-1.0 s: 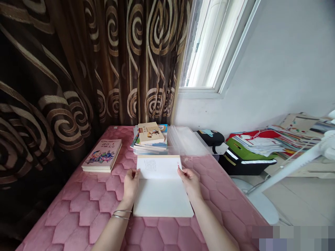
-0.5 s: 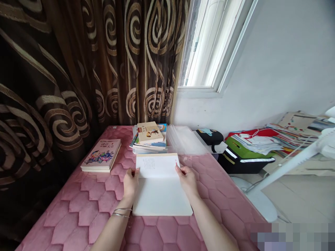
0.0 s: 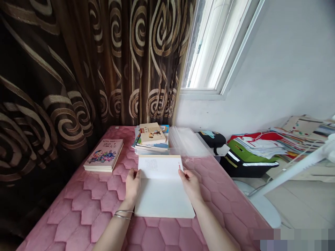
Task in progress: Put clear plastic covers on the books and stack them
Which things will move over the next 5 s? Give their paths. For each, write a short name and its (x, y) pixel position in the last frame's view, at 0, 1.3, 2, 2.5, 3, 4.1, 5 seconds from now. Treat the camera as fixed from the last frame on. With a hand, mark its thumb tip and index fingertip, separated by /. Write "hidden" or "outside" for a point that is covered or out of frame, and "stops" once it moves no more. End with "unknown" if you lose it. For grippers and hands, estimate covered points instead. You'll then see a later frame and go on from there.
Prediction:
left hand: (140, 169)/(139, 174) (143, 169)/(139, 175) (143, 168)/(139, 174) (143, 168)/(139, 174) (143, 169)/(140, 173) (144, 170)/(142, 166) (144, 170)/(142, 165)

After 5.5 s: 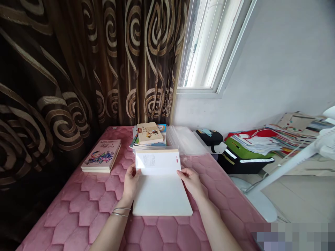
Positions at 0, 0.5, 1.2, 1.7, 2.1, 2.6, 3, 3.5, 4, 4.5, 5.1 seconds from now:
left hand: (141, 169)/(139, 165) (141, 169)/(137, 165) (140, 169)/(137, 174) (140, 170)/(138, 173) (139, 169)/(135, 172) (144, 172)/(140, 164) (144, 172)/(140, 164) (144, 171)/(140, 164) (144, 171)/(140, 164) (143, 170)/(141, 166) (143, 170)/(141, 172)
right hand: (177, 171)/(178, 174) (177, 170)/(177, 169) (177, 171)/(177, 166) (177, 171)/(177, 166) (177, 171)/(177, 166) (178, 171)/(180, 174) stops

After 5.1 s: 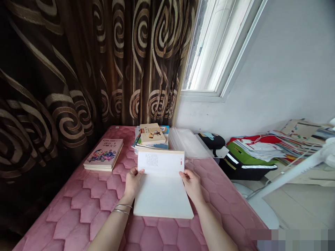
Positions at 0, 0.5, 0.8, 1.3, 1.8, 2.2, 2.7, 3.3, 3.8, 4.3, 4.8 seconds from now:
open paperback book with clear plastic cover: (162, 185) (163, 185) (162, 185) (162, 184) (161, 184) (162, 183) (159, 208) stops
left hand: (145, 170)/(143, 172) (144, 169)/(143, 171) (144, 169)/(143, 171) (143, 169)/(142, 170) (171, 233)/(169, 204) (166, 218)/(174, 205) outside/(176, 243) (164, 209)/(160, 187) (157, 201)/(155, 185) (158, 179)/(156, 168) (158, 183)/(156, 169)
right hand: (180, 172)/(181, 176) (180, 172)/(181, 177) (178, 173)/(179, 175) (179, 171)/(178, 171) (179, 170)/(178, 172) (179, 170)/(178, 172) (176, 181)/(179, 185) (175, 181)/(176, 177) (158, 191)/(157, 180) (158, 190)/(159, 180) (148, 173)/(150, 166)

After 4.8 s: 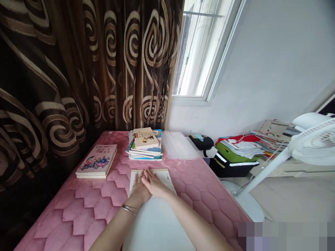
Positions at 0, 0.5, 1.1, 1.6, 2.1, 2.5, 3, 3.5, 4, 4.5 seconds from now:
left hand: (153, 187)/(150, 173) (137, 178)/(132, 170) (150, 182)/(147, 171) (147, 181)/(143, 170) (152, 181)/(149, 169) (153, 187)/(150, 172) (145, 179)/(138, 169) (159, 178)/(154, 169) (134, 183)/(130, 174) (140, 195)/(138, 185)
right hand: (142, 177)/(145, 170) (158, 179)/(163, 170) (150, 178)/(156, 169) (156, 178)/(160, 170) unknown

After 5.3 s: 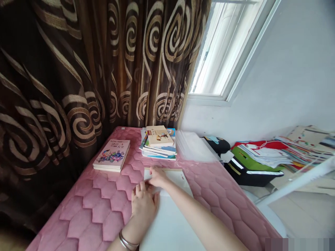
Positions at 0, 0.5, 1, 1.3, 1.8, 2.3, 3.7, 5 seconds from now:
left hand: (155, 192)/(151, 185) (154, 191)/(150, 183) (154, 191)/(151, 184) (154, 191)/(150, 183) (154, 191)/(150, 183) (172, 196)/(168, 185) (193, 199)/(187, 187) (194, 199)/(187, 188)
right hand: (145, 180)/(149, 174) (144, 164)/(150, 166) (145, 178)/(150, 176) (145, 165)/(150, 167) (178, 193)/(174, 186) (184, 194)/(179, 189) (184, 185)/(188, 181) (180, 170)/(186, 173)

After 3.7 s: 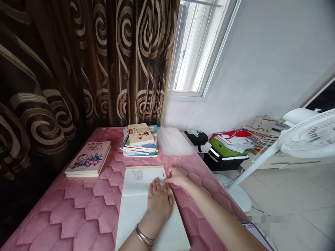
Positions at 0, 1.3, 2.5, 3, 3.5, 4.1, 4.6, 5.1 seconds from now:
open paperback book with clear plastic cover: (148, 205) (148, 205) (148, 205) (148, 205) (148, 205) (149, 207) (150, 198) (156, 188)
left hand: (171, 194)/(166, 182) (171, 194)/(166, 183) (141, 180)/(137, 167) (140, 180)/(137, 168) (132, 179)/(129, 169) (164, 241)/(166, 223) (156, 242)/(158, 234) (125, 195)/(133, 193)
right hand: (164, 181)/(168, 176) (161, 167)/(167, 169) (154, 176)/(154, 167) (152, 175)/(153, 168) (151, 172)/(155, 169) (147, 174)/(147, 167) (161, 175)/(162, 171) (176, 184)/(183, 187)

